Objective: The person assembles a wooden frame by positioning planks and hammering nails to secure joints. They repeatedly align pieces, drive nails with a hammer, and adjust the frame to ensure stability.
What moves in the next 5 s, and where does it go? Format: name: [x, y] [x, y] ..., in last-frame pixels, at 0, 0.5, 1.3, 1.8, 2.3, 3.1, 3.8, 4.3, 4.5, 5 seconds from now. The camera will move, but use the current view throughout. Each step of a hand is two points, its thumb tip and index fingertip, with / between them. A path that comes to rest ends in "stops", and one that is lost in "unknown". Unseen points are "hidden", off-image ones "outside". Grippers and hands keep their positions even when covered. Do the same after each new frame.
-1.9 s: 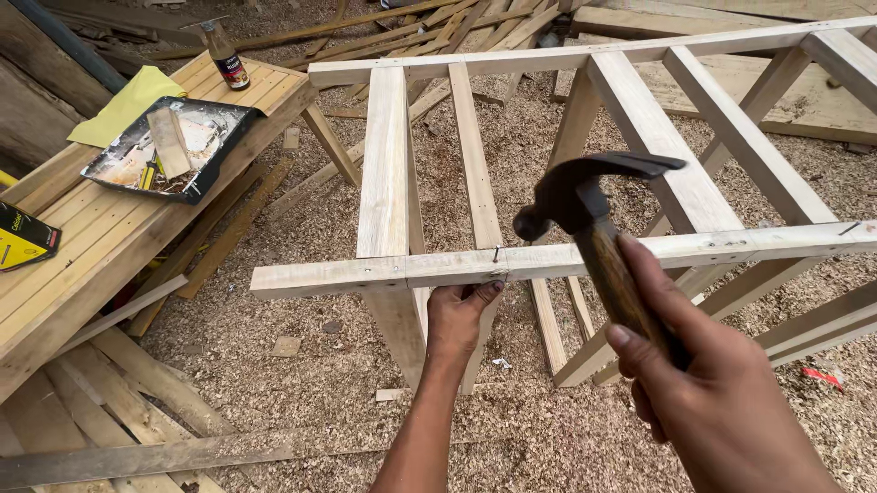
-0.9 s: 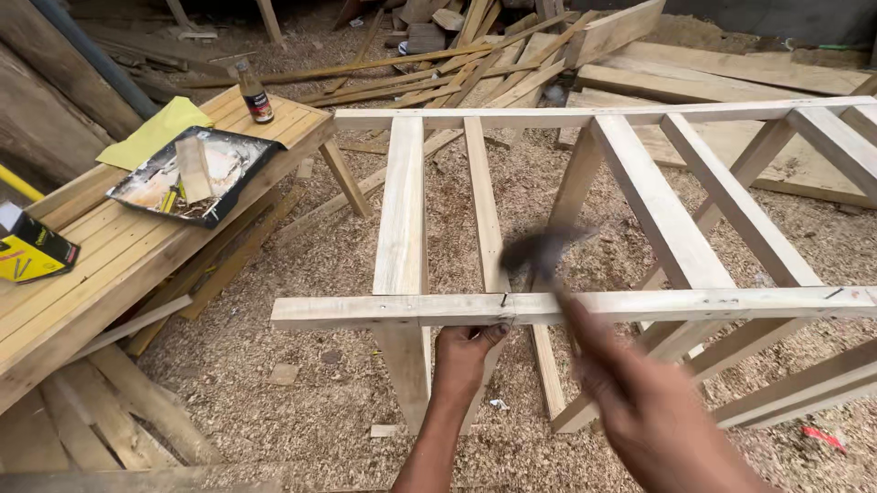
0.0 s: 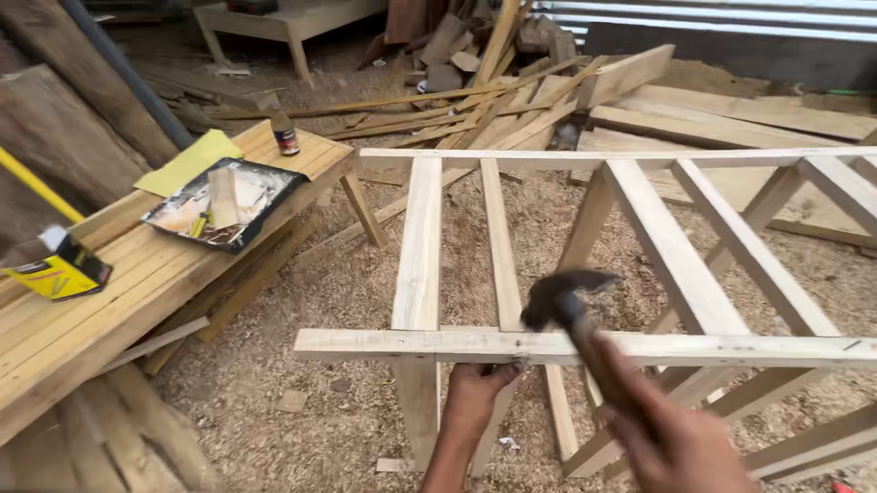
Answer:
claw hammer with wooden handle: [589, 342] [626, 295] [563, 346] [567, 364] [816, 420] outside outside [770, 481] [763, 475] outside
narrow wooden slat: hidden hidden hidden hidden hidden [756, 425] [685, 408] [716, 402] stops
left hand: [521, 366]/[516, 343] [501, 388]/[494, 369] [473, 408]/[477, 342] [473, 390]/[475, 329] [667, 370]/[663, 330] [757, 379]/[731, 351] [691, 407]/[675, 385] [714, 415]/[696, 392] [721, 414]/[702, 390] [727, 419]/[703, 391]
right hand: [599, 399]/[602, 321] [638, 391]/[652, 321] [579, 413]/[589, 343] [586, 413]/[582, 334] [819, 487]/[837, 408] outside outside outside/[806, 492] outside/[801, 487] outside

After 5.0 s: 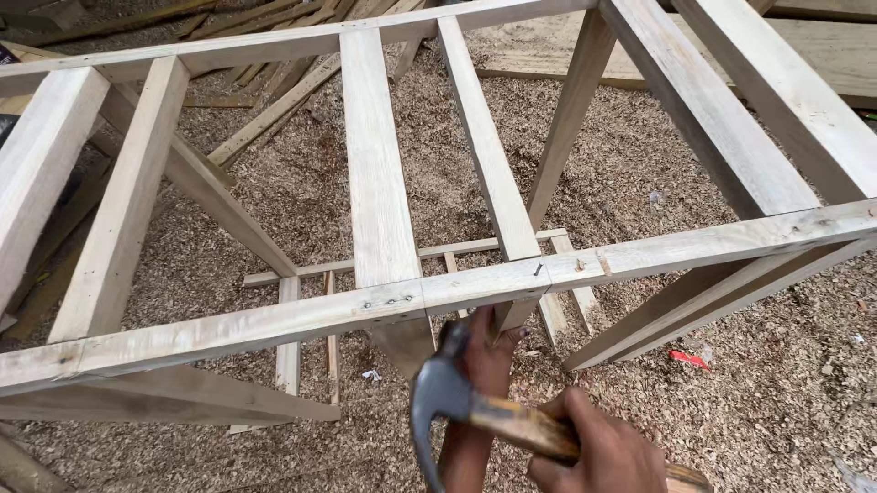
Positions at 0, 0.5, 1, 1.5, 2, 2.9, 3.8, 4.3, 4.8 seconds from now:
claw hammer with wooden handle: [510, 422] [479, 456] [546, 470] [566, 422] [567, 445] [501, 426] [498, 407] [502, 413] [500, 399]
narrow wooden slat: [513, 315] [513, 315] [508, 315] [501, 349] [510, 331] hidden [509, 269] [513, 265] [502, 283]
left hand: [528, 327]/[512, 300] [517, 337]/[497, 315] [520, 323]/[497, 300] [518, 303]/[511, 288] [528, 300]/[523, 285] [563, 309]/[554, 292] [493, 365]/[485, 344] [475, 368]/[478, 348] [470, 369]/[476, 349]
right hand: [544, 453]/[552, 415] [513, 466]/[527, 440] [600, 492]/[591, 477] [563, 440]/[572, 444] [585, 478]/[587, 457] [512, 429]/[516, 431] [505, 418]/[515, 411] [507, 420]/[517, 415] [505, 408]/[515, 402]

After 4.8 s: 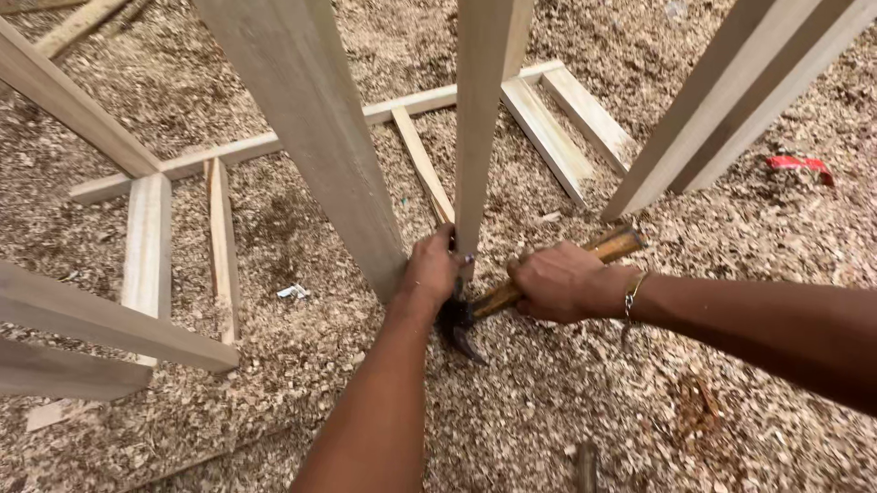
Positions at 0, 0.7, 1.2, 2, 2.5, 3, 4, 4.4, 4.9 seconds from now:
claw hammer with wooden handle: [507, 294] [498, 289] [500, 282] [497, 295] [499, 293] [503, 291] [505, 289] [506, 291] [542, 280]
narrow wooden slat: [480, 89] [481, 71] [485, 65] [484, 63] [483, 60] [488, 61] [490, 55] [488, 53] outside
left hand: [453, 255]/[457, 228] [463, 256]/[461, 230] [468, 253]/[464, 227] [461, 258]/[461, 231] [465, 255]/[462, 227] [467, 252]/[465, 225] [469, 255]/[466, 227] [472, 253]/[468, 227] [484, 244]/[474, 229]
right hand: [517, 304]/[532, 294] [510, 299]/[525, 295] [501, 297]/[521, 289] [509, 304]/[529, 301] [516, 301]/[527, 295] [516, 299]/[521, 292] [515, 299]/[540, 288] [526, 295]/[543, 290] [565, 282]/[577, 273]

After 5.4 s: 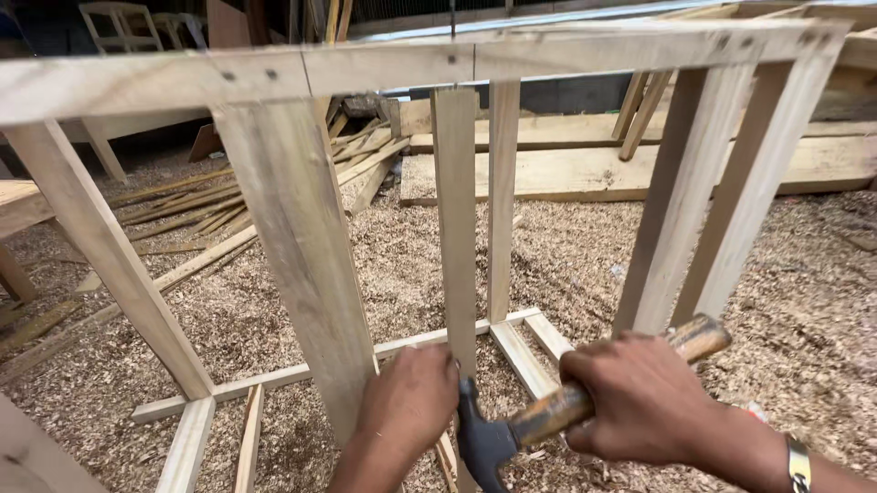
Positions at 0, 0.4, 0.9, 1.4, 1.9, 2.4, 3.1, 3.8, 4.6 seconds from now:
claw hammer with wooden handle: [551, 414] [553, 327] [534, 227] [483, 48] [431, 14] [422, 79] [457, 68] [426, 64] [426, 66]
left hand: [453, 365]/[449, 379] [459, 286]/[454, 285] [437, 163]/[419, 161] outside outside [375, 31]/[376, 34] [426, 66]/[423, 61] [434, 116]/[440, 130] [439, 128]/[439, 122]
right hand: [587, 425]/[593, 403] [582, 351]/[597, 318] [561, 249]/[568, 207] [495, 78]/[507, 46] [424, 52]/[470, 51] [435, 58]/[445, 80] [444, 75]/[438, 66] [444, 72]/[438, 64] [445, 74]/[448, 72]

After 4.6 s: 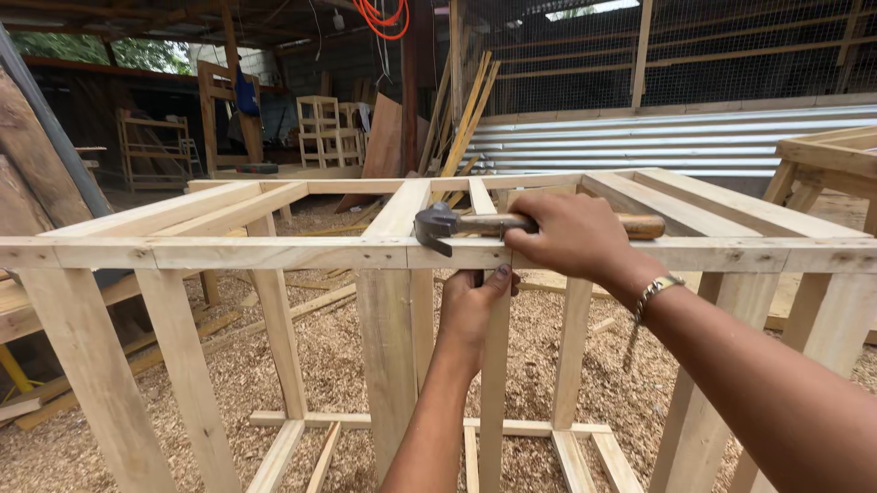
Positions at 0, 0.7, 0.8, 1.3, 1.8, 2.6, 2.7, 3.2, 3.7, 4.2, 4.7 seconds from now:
claw hammer with wooden handle: [504, 223] [537, 173] [580, 155] [584, 188] [604, 81] [636, 66] [650, 13] [630, 93] [593, 196] [622, 203] [633, 169]
narrow wooden slat: [492, 390] [496, 364] [497, 369] [497, 367] [495, 375] [497, 371] [497, 372] [495, 377] [496, 381] [494, 370] [492, 372]
left hand: [506, 268]/[510, 260] [509, 277]/[511, 273] [511, 276]/[514, 277] [512, 272]/[515, 271] [511, 270]/[516, 268] [511, 271]/[517, 270] [512, 272]/[518, 269] [512, 269]/[516, 268] [512, 270]/[513, 266] [509, 271]/[511, 270] [505, 271]/[505, 257]
right hand: [515, 234]/[522, 226] [539, 181]/[555, 198] [581, 161]/[571, 161] [580, 189]/[562, 161] [583, 128]/[566, 97] [627, 110]/[601, 59] [623, 56]/[604, 20] [605, 119]/[592, 115] [587, 193]/[564, 151] [608, 213]/[590, 180] [620, 180]/[599, 146]

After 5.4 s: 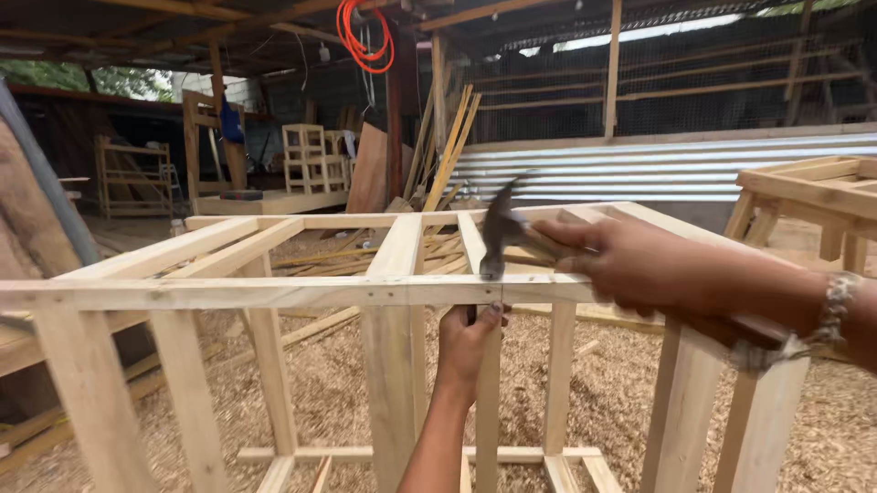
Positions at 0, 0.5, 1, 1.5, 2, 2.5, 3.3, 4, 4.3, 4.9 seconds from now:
claw hammer with wooden handle: [569, 253] [564, 253] [570, 247] [565, 234] [568, 257] [573, 264] [563, 261] [576, 257] [576, 239] [597, 187]
left hand: [501, 303]/[504, 303] [514, 348]/[507, 353] [514, 348]/[507, 351] [517, 339]/[508, 343] [517, 344]/[511, 343] [524, 314]/[516, 304] [478, 283]/[470, 282] [482, 283]/[468, 285] [498, 305]/[472, 276] [502, 308]/[466, 264]
right hand: [578, 223]/[561, 194] [585, 237]/[563, 191] [549, 252]/[529, 220] [559, 236]/[533, 201] [562, 271]/[544, 231] [567, 280]/[550, 232] [565, 282]/[547, 232] [564, 272]/[541, 222] [573, 257]/[554, 212] [569, 218]/[545, 162]

